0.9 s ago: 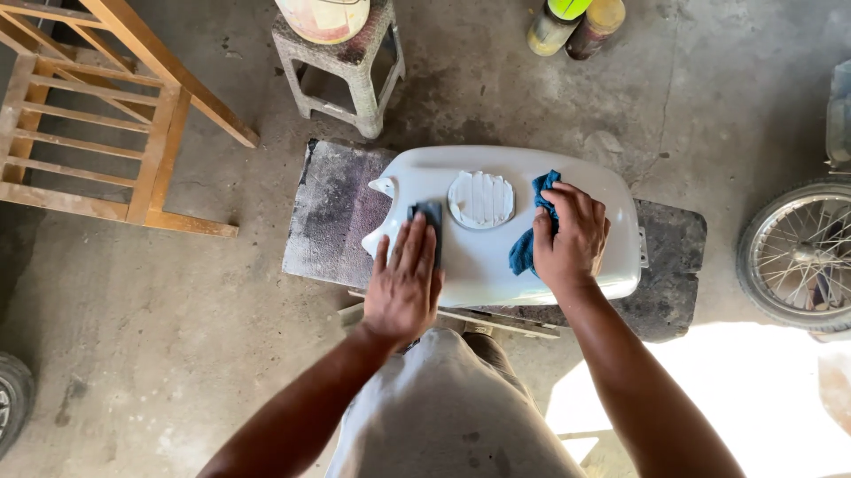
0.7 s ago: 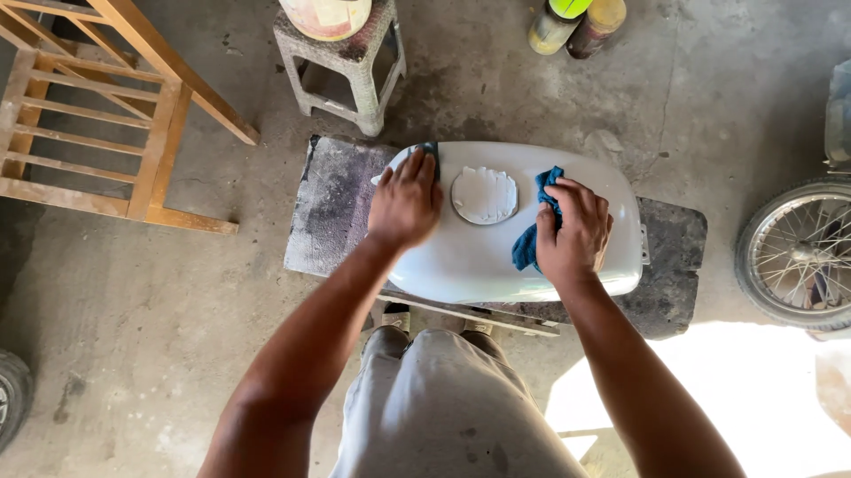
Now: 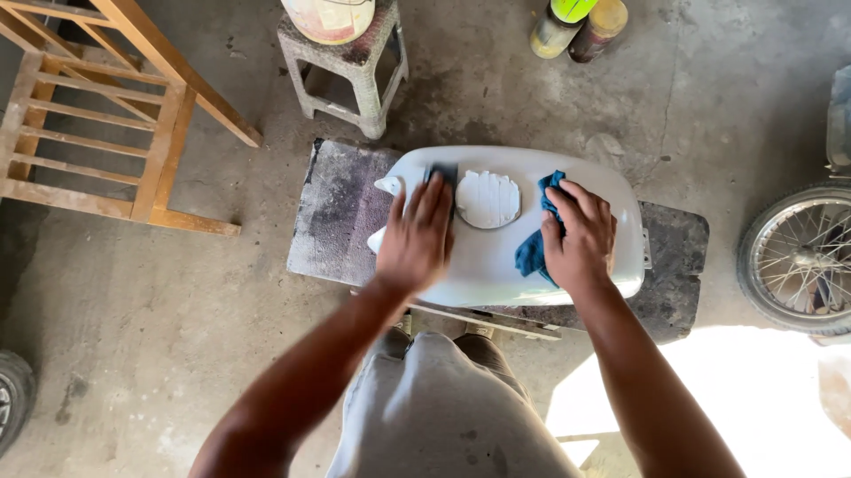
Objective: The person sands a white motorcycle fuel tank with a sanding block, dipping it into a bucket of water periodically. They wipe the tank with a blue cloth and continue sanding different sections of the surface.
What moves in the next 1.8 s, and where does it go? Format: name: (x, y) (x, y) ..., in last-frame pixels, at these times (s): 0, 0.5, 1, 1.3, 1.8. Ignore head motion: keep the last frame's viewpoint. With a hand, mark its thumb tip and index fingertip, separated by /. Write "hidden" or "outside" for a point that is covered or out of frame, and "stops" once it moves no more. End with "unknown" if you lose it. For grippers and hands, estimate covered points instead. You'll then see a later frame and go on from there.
dark blue-gray sanding block: (440, 183) (409, 213) (363, 315) (447, 337) (568, 216)
blue cloth: (544, 227) (522, 276) (430, 329) (557, 322) (607, 260)
left hand: (453, 223)/(445, 185) (414, 246)/(408, 214) (373, 356)/(367, 320) (447, 394)/(446, 348) (602, 263)/(574, 214)
right hand: (547, 215)/(551, 191) (523, 271)/(528, 256) (412, 334)/(392, 317) (569, 298)/(570, 282) (619, 231)/(616, 217)

